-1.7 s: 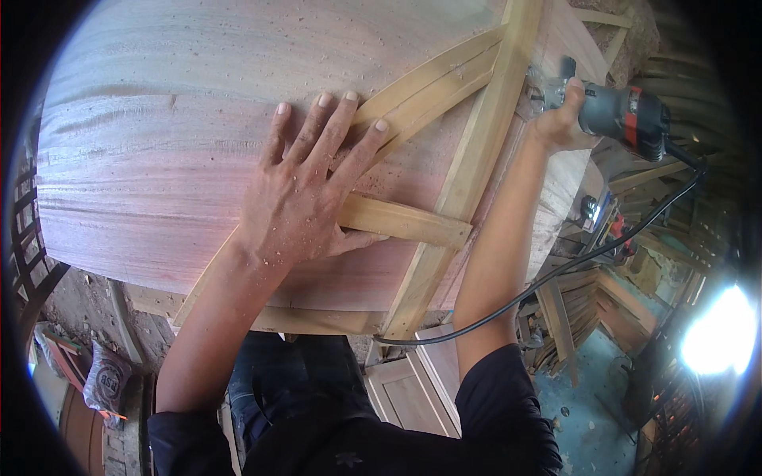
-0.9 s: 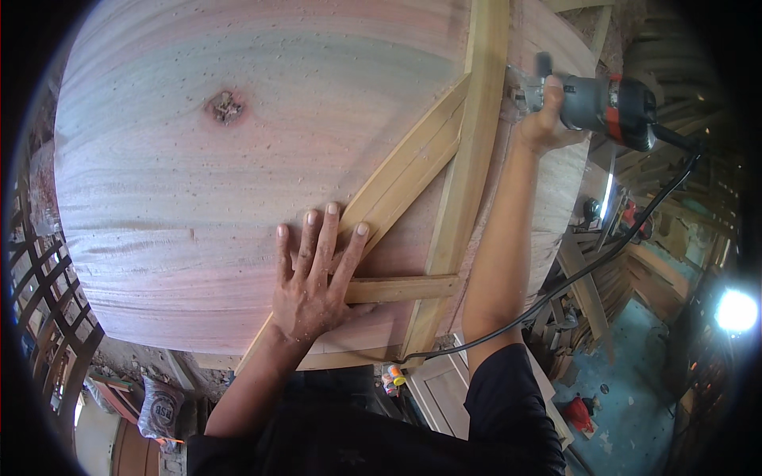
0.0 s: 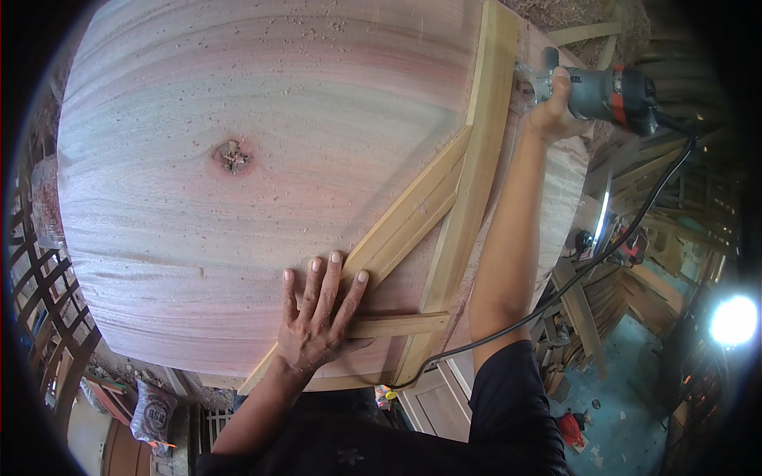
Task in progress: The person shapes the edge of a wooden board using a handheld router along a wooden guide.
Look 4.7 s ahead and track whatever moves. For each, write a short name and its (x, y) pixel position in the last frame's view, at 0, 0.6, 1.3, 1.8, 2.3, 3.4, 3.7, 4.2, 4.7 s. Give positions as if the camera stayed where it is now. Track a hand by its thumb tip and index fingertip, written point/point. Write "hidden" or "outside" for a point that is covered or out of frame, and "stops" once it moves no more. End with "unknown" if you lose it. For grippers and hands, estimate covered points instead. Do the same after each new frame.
gray and red corded handheld router: (595, 95) (596, 56) (595, 35) (593, 27) (593, 21) (497, 466) outside (443, 452) (380, 475)
triangular wooden guide frame: (396, 325) (396, 327) (398, 329) (398, 330) (396, 333) (390, 286) (386, 273) (384, 243) (396, 235)
left hand: (368, 320)/(361, 273) (371, 337)/(360, 278) (361, 326)/(359, 282) (369, 330)/(362, 284) (380, 346)/(358, 285) (369, 295)/(367, 238) (363, 288)/(360, 228) (348, 256)/(353, 216) (359, 238)/(361, 218)
right hand: (559, 67)/(583, 75) (559, 31)/(585, 40) (557, 11)/(583, 21) (557, 4)/(583, 14) outside/(585, 9) (493, 462)/(514, 468) outside (434, 454)/(457, 457) outside

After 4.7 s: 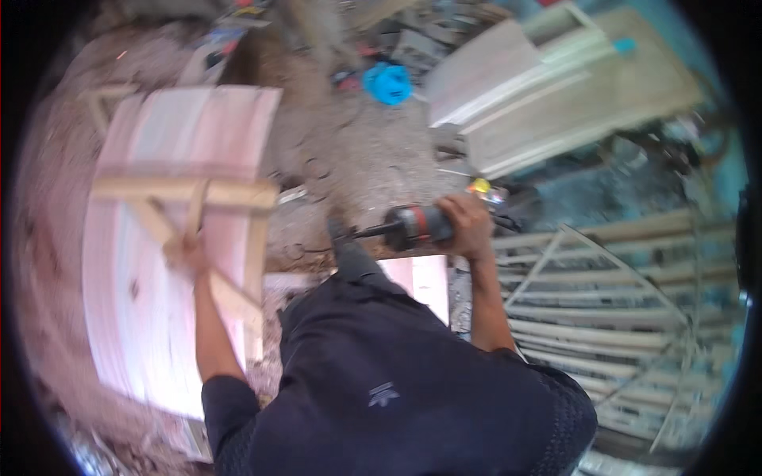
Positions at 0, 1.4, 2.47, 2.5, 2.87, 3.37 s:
gray and red corded handheld router: (419, 226) (373, 248) (294, 251) (294, 245) (266, 253) (260, 237)
triangular wooden guide frame: (196, 209) (187, 300) (185, 301) (185, 301) (187, 301) (188, 291)
left hand: (199, 232)/(183, 233) (197, 318)/(181, 318) (195, 321)/(178, 320) (194, 321)/(177, 321) (195, 325)/(175, 326) (193, 325)/(173, 328)
right hand: (435, 233)/(440, 200) (378, 250)/(379, 220) (289, 260)/(269, 238) (285, 253)/(268, 232) (267, 277)/(240, 254) (256, 269)/(239, 240)

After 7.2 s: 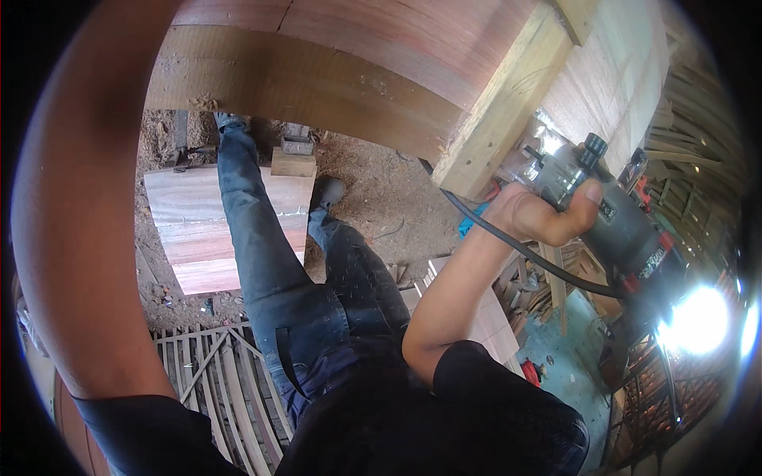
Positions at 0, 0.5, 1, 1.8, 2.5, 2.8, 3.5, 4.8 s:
gray and red corded handheld router: (613, 226) (617, 220) (618, 212) (624, 199) (627, 191) (631, 186) (642, 169) (654, 146)
triangular wooden guide frame: hidden hidden (556, 4) outside outside outside outside outside
right hand: (592, 184)/(607, 163) (587, 178)/(610, 162) (592, 171)/(616, 160) (586, 151)/(596, 132) (591, 142)/(612, 139) (595, 136)/(611, 130) (613, 120)/(625, 122) (622, 91)/(632, 100)

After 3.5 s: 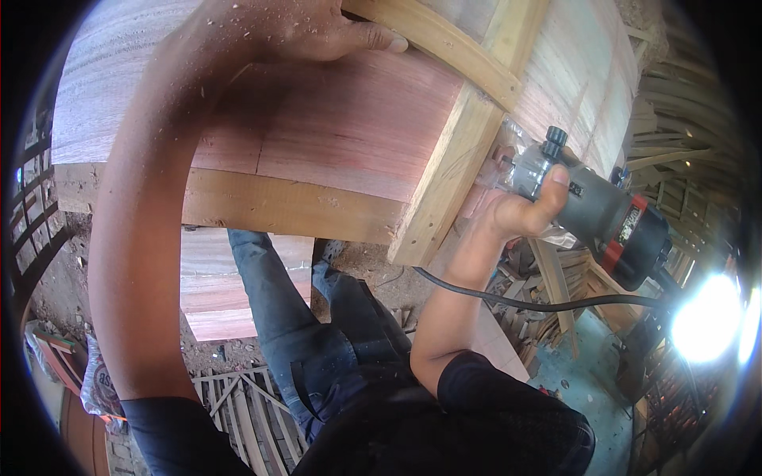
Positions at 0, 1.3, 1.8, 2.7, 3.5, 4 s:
gray and red corded handheld router: (592, 207) (601, 182) (606, 173) (611, 152) (617, 130) (620, 117)
left hand: (391, 38)/outside (380, 33)/outside (384, 33)/outside (377, 36)/outside (364, 37)/outside (362, 36)/outside
right hand: (555, 169)/(575, 162) (562, 138)/(578, 141) (568, 128)/(588, 132) (576, 107)/(593, 115) (578, 83)/(594, 93) (583, 73)/(602, 86)

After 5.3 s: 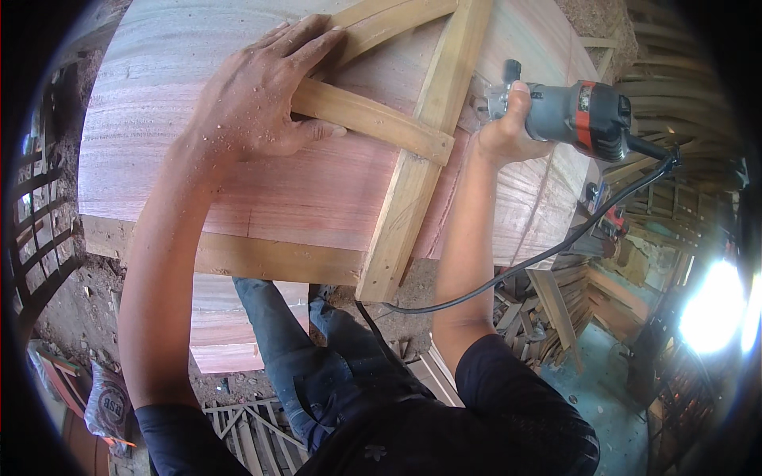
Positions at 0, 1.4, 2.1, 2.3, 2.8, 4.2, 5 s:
gray and red corded handheld router: (561, 115) (563, 94) (565, 85) (565, 83) (566, 77) (567, 56) (567, 47)
right hand: (520, 84)/(545, 94) (519, 67)/(551, 75) (523, 59)/(552, 67) (523, 55)/(553, 66) (523, 49)/(552, 61) (526, 30)/(559, 43) (526, 23)/(561, 35)

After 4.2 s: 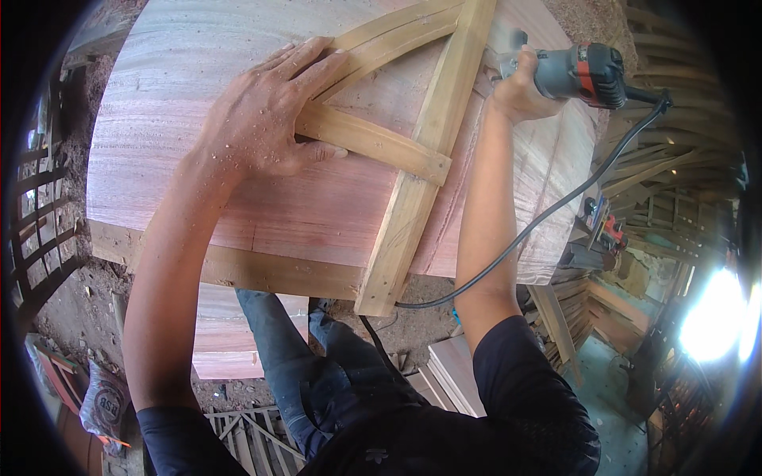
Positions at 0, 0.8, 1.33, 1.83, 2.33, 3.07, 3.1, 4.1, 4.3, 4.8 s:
gray and red corded handheld router: (564, 74) (565, 65) (566, 60) (567, 56) (568, 53) (568, 46) (568, 46) (568, 35) stops
right hand: (524, 49)/(557, 61) (524, 42)/(559, 53) (526, 36)/(561, 50) (526, 32)/(561, 47) (530, 29)/(559, 43) (531, 23)/(561, 37) (531, 22)/(561, 37) (533, 13)/(561, 27) stops

